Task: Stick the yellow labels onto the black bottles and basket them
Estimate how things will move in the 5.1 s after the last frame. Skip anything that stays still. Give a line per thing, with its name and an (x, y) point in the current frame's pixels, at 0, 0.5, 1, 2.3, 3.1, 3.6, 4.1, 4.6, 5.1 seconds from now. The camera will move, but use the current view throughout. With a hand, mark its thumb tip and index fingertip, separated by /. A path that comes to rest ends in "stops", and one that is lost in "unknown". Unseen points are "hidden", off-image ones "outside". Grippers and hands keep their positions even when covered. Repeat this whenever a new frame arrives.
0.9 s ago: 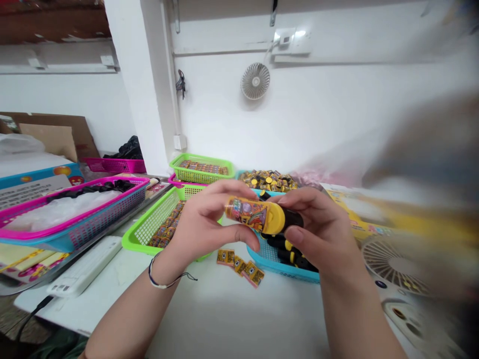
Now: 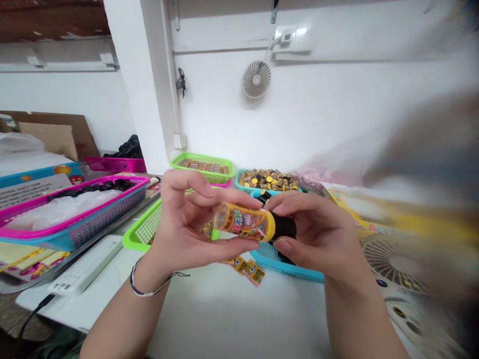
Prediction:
black bottle with yellow cap: (280, 227) (286, 225) (286, 227) (287, 230) (284, 226) (279, 223) (261, 229) (250, 222) (257, 213)
yellow printed label sleeve: (241, 221) (242, 213) (243, 217) (245, 218) (244, 211) (242, 211) (239, 204) (242, 196) (252, 190)
left hand: (257, 250)/(218, 205) (267, 246)/(226, 192) (270, 256)/(255, 223) (264, 246)/(256, 227) (263, 242)/(264, 219) (261, 242)/(222, 206) (251, 236)/(228, 184) (242, 222)/(232, 170) (261, 210)/(236, 175)
right hand: (273, 242)/(281, 216) (276, 238)/(288, 216) (275, 243)/(290, 216) (277, 242)/(287, 220) (272, 241)/(280, 217) (266, 242)/(283, 208) (268, 227)/(252, 197) (253, 226)/(261, 200) (262, 211)/(266, 199)

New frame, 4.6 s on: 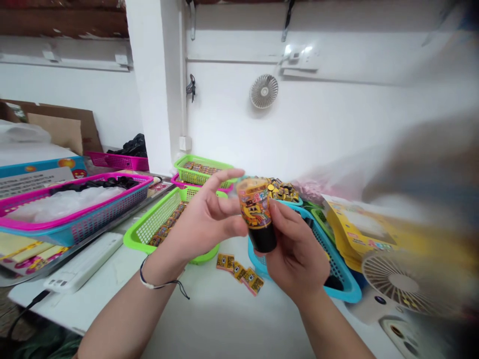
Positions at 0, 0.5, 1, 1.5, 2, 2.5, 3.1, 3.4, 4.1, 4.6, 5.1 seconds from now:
black bottle with yellow cap: (261, 229) (267, 221) (281, 222) (276, 212) (243, 205) (248, 223) (254, 221) (251, 224) hidden hidden hidden
yellow printed label sleeve: (254, 203) (263, 198) (282, 215) (277, 210) (242, 203) (248, 225) (253, 224) (250, 227) hidden hidden hidden
left hand: (258, 229)/(245, 178) (273, 219)/(247, 182) (284, 239)/(257, 186) (285, 234)/(256, 185) (260, 198)/(272, 203) (281, 243)/(272, 246) (274, 230)/(272, 220) (276, 244)/(262, 243) (187, 231)/(182, 228) (184, 246)/(182, 241) (227, 268)/(230, 265)
right hand: (261, 234)/(276, 209) (269, 220)/(279, 208) (275, 229)/(284, 229) (274, 221)/(282, 223) (240, 226)/(252, 208) (253, 235)/(250, 220) (250, 234)/(254, 223) (247, 251)/(252, 229) (265, 220)/(261, 214) (283, 237)/(281, 239) (274, 250)/(274, 244)

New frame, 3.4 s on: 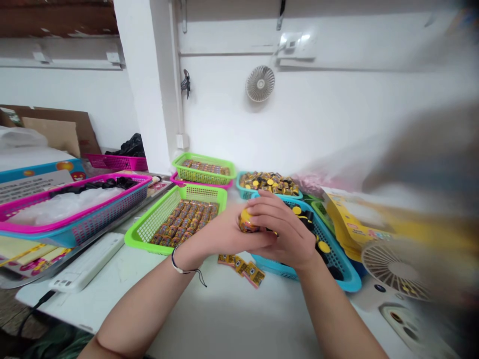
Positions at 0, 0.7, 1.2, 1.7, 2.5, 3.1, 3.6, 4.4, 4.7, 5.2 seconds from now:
black bottle with yellow cap: hidden hidden hidden hidden (284, 257) (287, 262) (280, 269) (273, 276) (273, 287) (264, 275)
yellow printed label sleeve: hidden hidden hidden hidden (253, 270) (263, 276) (262, 273) (259, 274) (263, 287) (264, 282)
left hand: (273, 238)/(260, 237) (186, 228)/(182, 226) (185, 243)/(182, 239) (228, 263)/(231, 261) (251, 271)/(257, 266) (267, 281)/(266, 257) (263, 275)/(270, 263) (270, 292)/(269, 265) (272, 306)/(266, 252) (270, 289)/(254, 241)
right hand: (245, 246)/(249, 224) (263, 214)/(258, 209) (282, 232)/(281, 233) (275, 244)/(275, 238) (286, 265)/(286, 248) (296, 264)/(294, 251) (288, 272)/(287, 258) (278, 291)/(279, 270) (280, 301)/(275, 278) (259, 301)/(259, 265)

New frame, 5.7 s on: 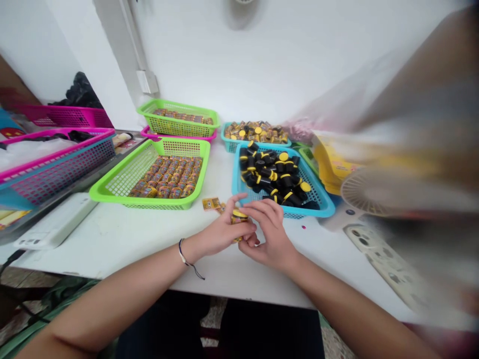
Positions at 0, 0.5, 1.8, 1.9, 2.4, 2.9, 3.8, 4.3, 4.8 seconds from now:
black bottle with yellow cap: (239, 219) (238, 226) (141, 186) (142, 186) hidden hidden hidden hidden hidden
yellow printed label sleeve: (239, 224) (239, 230) (142, 187) (142, 187) hidden hidden hidden hidden hidden
small white desk fan: (367, 199) (367, 199) (367, 199) (367, 199) (367, 199) (367, 199) (367, 199) (384, 207) (384, 203)
left hand: (256, 229)/(247, 196) (256, 236)/(245, 193) (149, 191)/(150, 189) (150, 192)/(151, 190) (207, 197)/(212, 190) (230, 220)/(230, 201) (237, 226)/(240, 218) stops
right hand: (246, 235)/(240, 212) (248, 237)/(241, 224) (261, 205)/(256, 202) (263, 203)/(258, 201) (273, 172)/(272, 164) (238, 164)/(238, 159) (275, 188)/(267, 173) (342, 220)/(401, 219) (341, 211)/(401, 208)

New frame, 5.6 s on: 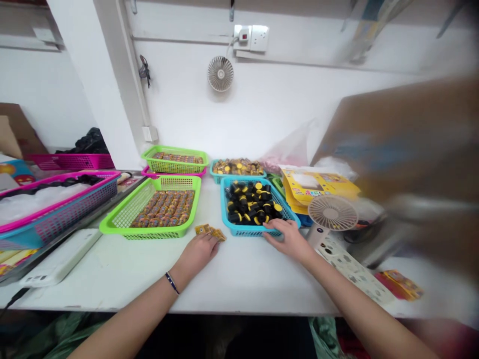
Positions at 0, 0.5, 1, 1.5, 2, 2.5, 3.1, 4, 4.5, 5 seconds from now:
black bottle with yellow cap: hidden (235, 216) (252, 220) (240, 225) (236, 230) (233, 231) (231, 237) (227, 241) (221, 243) (219, 248)
yellow printed label sleeve: hidden hidden (213, 244) (216, 252) (210, 255) (221, 243) (220, 244) (221, 242) (221, 248) (220, 252)
yellow printed label sleeve: hidden hidden (215, 251) (218, 255) (212, 262) stops
left hand: (216, 245)/(218, 246) (211, 238)/(214, 241) (217, 244)/(214, 244) (213, 253)/(211, 259) (213, 255)/(211, 262) (224, 250)/(223, 241) (217, 246)/(223, 219) (232, 252)/(222, 219) (236, 246)/(226, 219) (233, 252)/(229, 219)
right hand: (267, 231)/(265, 230) (228, 215)/(230, 212) (248, 222)/(250, 218) (243, 232)/(236, 228) (238, 237)/(233, 229) (237, 237)/(236, 224) (235, 241)/(231, 227) (243, 236)/(238, 236) (223, 254)/(220, 231) (224, 259)/(218, 241)

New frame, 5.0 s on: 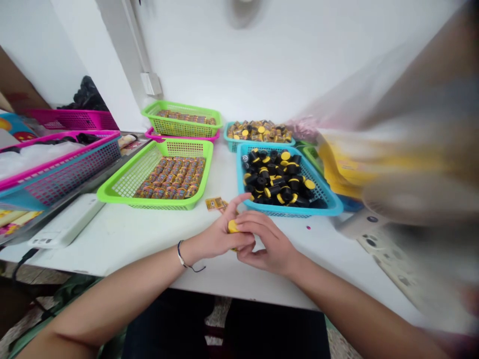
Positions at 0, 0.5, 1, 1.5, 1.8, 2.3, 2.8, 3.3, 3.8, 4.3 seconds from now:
black bottle with yellow cap: (235, 230) (239, 232) (237, 233) (236, 234) (234, 238) (174, 184) (133, 182) hidden hidden hidden
yellow printed label sleeve: (236, 236) (239, 236) (237, 236) (211, 216) (195, 203) (170, 185) (132, 183) hidden hidden hidden
black bottle with yellow cap: hidden hidden hidden hidden hidden hidden hidden hidden (282, 194) (275, 204)
yellow printed label sleeve: hidden hidden hidden hidden hidden (225, 230) (225, 230) (224, 231) (237, 211) (249, 219)
left hand: (254, 238)/(248, 195) (257, 247)/(247, 195) (256, 252)/(255, 200) (256, 254)/(253, 197) (255, 261)/(257, 202) (187, 194)/(187, 187) (149, 181)/(150, 175) (215, 252)/(223, 251) (235, 214)/(237, 211) (255, 225)/(249, 221)
right hand: (240, 244)/(235, 225) (238, 249)/(235, 237) (240, 249)/(238, 233) (238, 253)/(231, 238) (239, 262)/(233, 243) (266, 210)/(268, 201) (278, 189)/(274, 185) (255, 191)/(259, 181) (277, 196)/(290, 184) (275, 204)/(282, 192)

